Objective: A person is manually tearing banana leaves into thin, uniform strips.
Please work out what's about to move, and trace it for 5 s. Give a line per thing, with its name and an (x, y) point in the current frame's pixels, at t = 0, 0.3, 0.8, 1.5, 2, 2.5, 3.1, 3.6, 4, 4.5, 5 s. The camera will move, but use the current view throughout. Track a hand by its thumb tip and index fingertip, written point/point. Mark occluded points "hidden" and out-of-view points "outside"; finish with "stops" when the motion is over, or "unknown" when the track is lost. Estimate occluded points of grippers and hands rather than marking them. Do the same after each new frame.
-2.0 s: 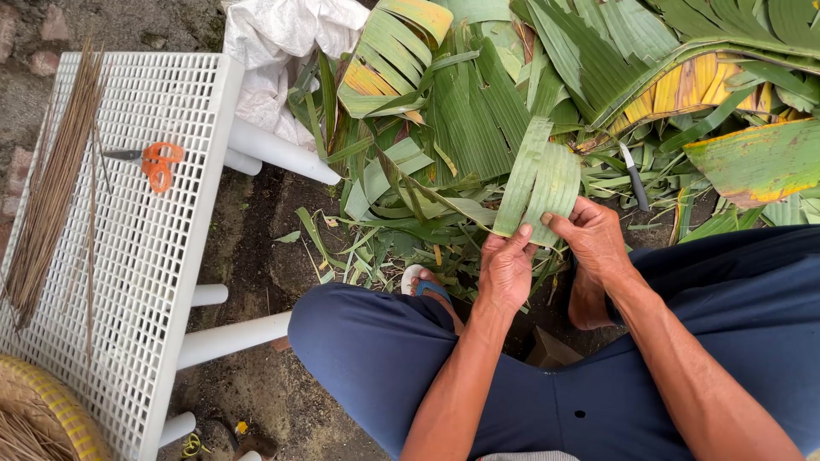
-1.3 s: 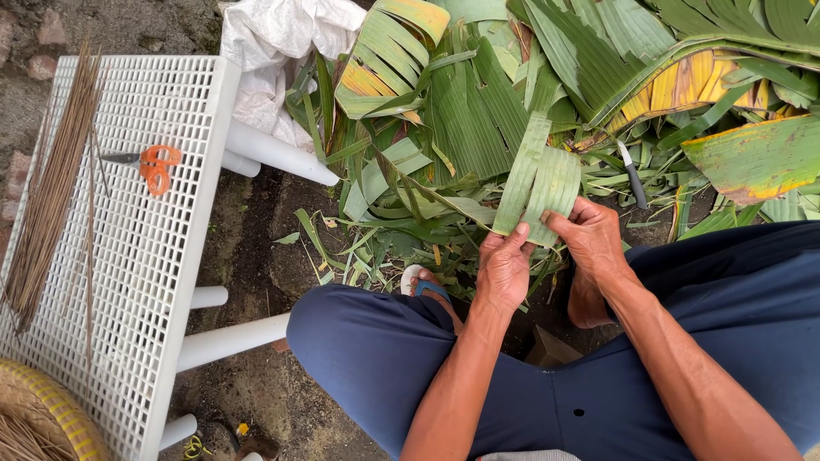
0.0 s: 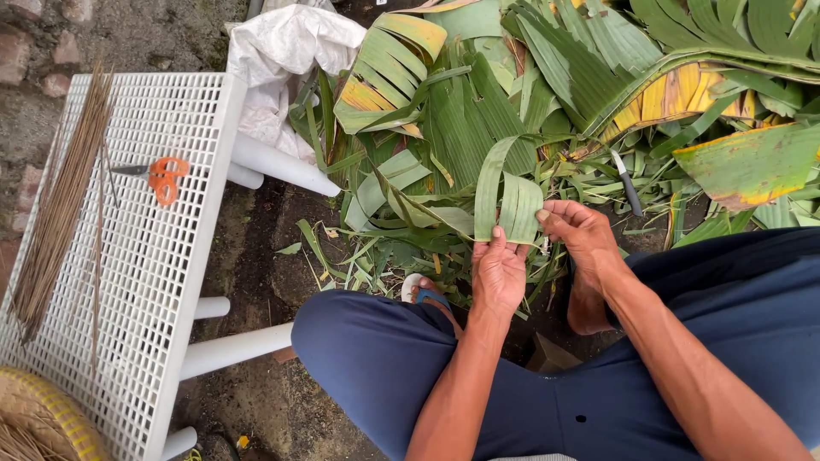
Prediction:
green banana leaf section: (507, 205) (506, 208) (509, 206) (511, 203) (504, 209) (477, 209) (498, 212) (485, 209) (514, 210) (508, 208) (497, 200)
bunch of thin banana leaf strips: hidden hidden hidden hidden hidden hidden hidden (589, 198) (558, 190) (589, 184) (597, 180)
left hand: (499, 221)/(492, 209) (501, 221)/(492, 208) (519, 228)/(504, 212) (521, 229)/(507, 211) (510, 234)/(505, 249) (484, 223)/(485, 210) (501, 221)/(504, 218) (498, 226)/(507, 218) (507, 225)/(526, 232) (509, 221)/(512, 230) (505, 224)/(505, 229)
right hand: (537, 213)/(542, 207) (536, 220)/(541, 209) (538, 220)/(540, 219) (539, 216)/(543, 225) (695, 125)/(707, 126) unknown

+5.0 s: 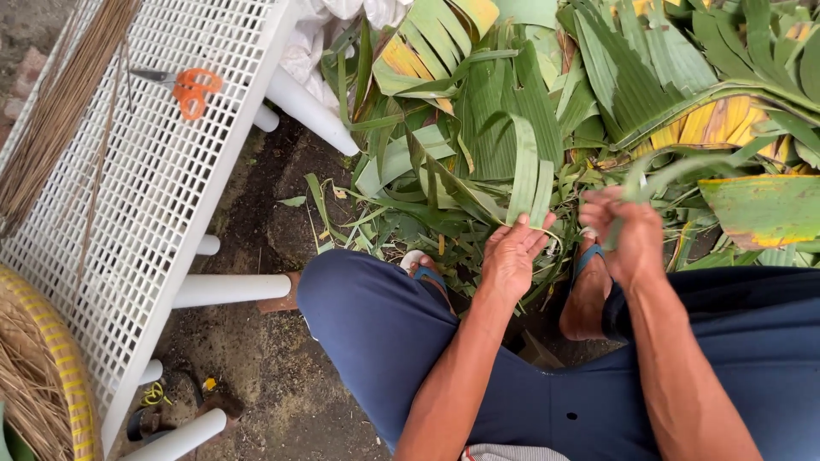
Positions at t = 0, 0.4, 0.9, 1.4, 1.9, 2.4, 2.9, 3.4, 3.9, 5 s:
green banana leaf section: (528, 190) (545, 188) (556, 192) (550, 217) (549, 193) (535, 197) (533, 198) (533, 199) (530, 201) (511, 197)
bunch of thin banana leaf strips: (634, 190) (589, 207) (627, 188) (618, 188) (630, 188) (600, 194) (598, 191) (591, 196) (582, 196) hidden
left hand: (530, 215)/(529, 220) (540, 219)/(542, 226) (549, 224)/(561, 224) (532, 210)/(553, 242) (544, 229)/(531, 206) (539, 224)/(516, 200) (543, 227)/(521, 210) (547, 225)/(522, 208) (542, 227)/(520, 213) (516, 218)/(501, 211)
right hand: (610, 208)/(608, 192) (559, 211)/(565, 215) (606, 204)/(612, 205) (581, 208)/(596, 217) (582, 207)/(596, 218) (559, 221)/(573, 228) (557, 224)/(569, 230) (555, 228)/(566, 233) (546, 230)/(556, 234) (685, 159)/(686, 160)

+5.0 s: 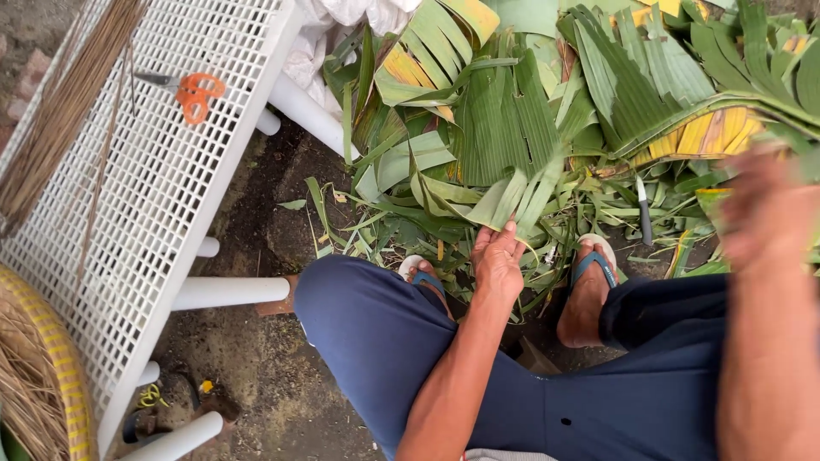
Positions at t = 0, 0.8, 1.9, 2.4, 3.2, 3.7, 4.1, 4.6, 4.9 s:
green banana leaf section: (510, 202) (513, 211) (537, 209) (540, 212) (527, 201) (526, 225) (521, 225) stops
bunch of thin banana leaf strips: hidden (656, 218) (581, 241) (584, 238) (626, 227) (601, 219) (602, 216) (591, 225) (588, 223)
left hand: (515, 224)/(501, 216) (513, 225)/(519, 222) (524, 220)/(524, 230) (526, 218)/(529, 222) (516, 226)/(522, 218) (511, 247)/(515, 243) (505, 246)/(507, 243) stops
right hand: (682, 166)/(684, 166) (630, 217)/(636, 226) (531, 271)/(541, 276) (535, 274)/(539, 289) (594, 244)/(578, 247) (565, 224)/(563, 226) (553, 232)/(559, 224) (547, 241)/(553, 232) (545, 241)/(551, 238)

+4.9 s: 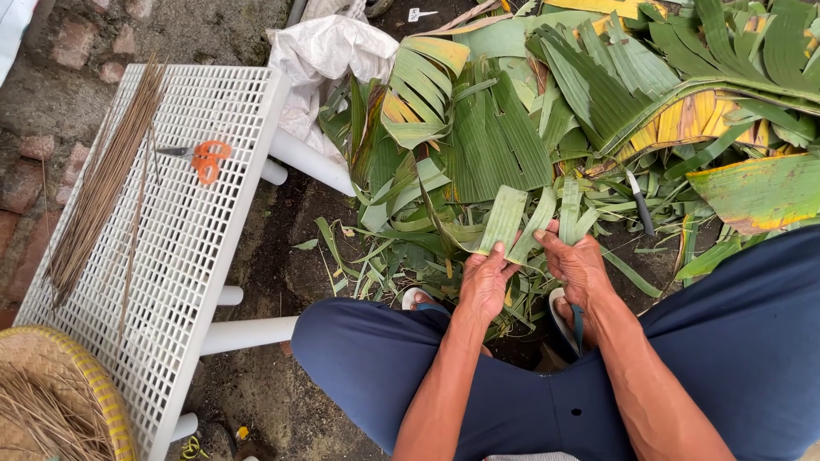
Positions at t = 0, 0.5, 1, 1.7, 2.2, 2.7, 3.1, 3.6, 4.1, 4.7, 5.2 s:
bunch of thin banana leaf strips: (573, 215) (572, 216) (571, 215) (572, 217) (566, 217) (595, 210) (589, 212) (577, 218) (568, 218) stops
right hand: (535, 238)/(541, 234) (545, 226)/(545, 238) (542, 234)/(544, 241) (545, 235)/(546, 237) (530, 244)/(536, 239) (554, 221)/(560, 210) (545, 225)/(554, 215) (541, 239)/(545, 232) (534, 239)/(540, 241) (547, 229)/(543, 241) (552, 225)/(542, 239)

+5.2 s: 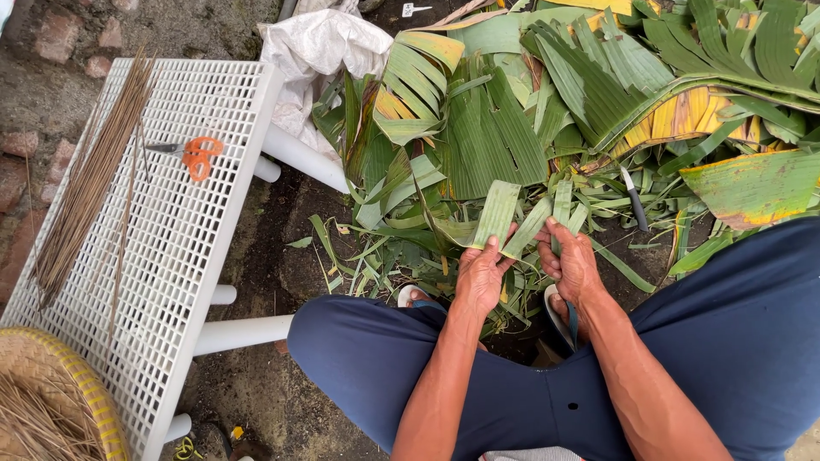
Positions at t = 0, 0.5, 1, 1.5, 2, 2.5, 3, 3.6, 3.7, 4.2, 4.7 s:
bunch of thin banana leaf strips: (566, 210) (568, 209) (569, 208) (561, 217) (577, 218) (589, 209) (549, 214) (554, 207) (554, 208) (551, 208) (689, 64)
left hand: (499, 235)/(500, 227) (500, 235)/(500, 228) (499, 234)/(501, 227) (501, 234)/(503, 226) (491, 236)/(495, 226) (502, 235)/(506, 227) (511, 245)/(509, 233) (515, 240)/(514, 230) (514, 239)/(514, 230) (515, 237)/(513, 230) (495, 235)/(492, 243)
right hand: (548, 221)/(538, 235) (553, 219)/(540, 232) (551, 219)/(541, 233) (523, 236)/(538, 244) (548, 218)/(558, 225) (563, 226)/(562, 225) (518, 238)/(523, 237) (525, 236)/(530, 242) (525, 235)/(530, 242) (526, 235)/(529, 242) (670, 56)/(688, 62)

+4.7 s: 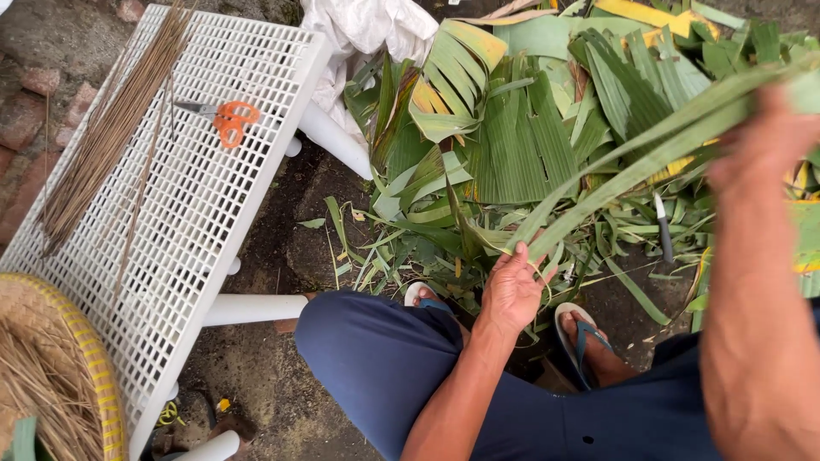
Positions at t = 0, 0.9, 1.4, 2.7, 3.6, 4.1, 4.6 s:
green banana leaf section: (528, 233) (537, 222) (502, 194) (511, 214) (509, 205) (495, 210) (505, 209)
bunch of thin banana leaf strips: (762, 96) (627, 181) (725, 171) (575, 206) (606, 205) (601, 194) (600, 215)
left hand: (525, 245)/(519, 254) (505, 194)/(538, 237) (493, 221)/(498, 220) (486, 226)/(501, 226) (494, 239)/(492, 231) stops
right hand: (743, 86)/(761, 94) (589, 206)/(598, 213) (703, 166)/(712, 171) (542, 230)/(554, 227) (589, 227)/(590, 220) (564, 203)/(555, 202) (576, 214)/(557, 210)

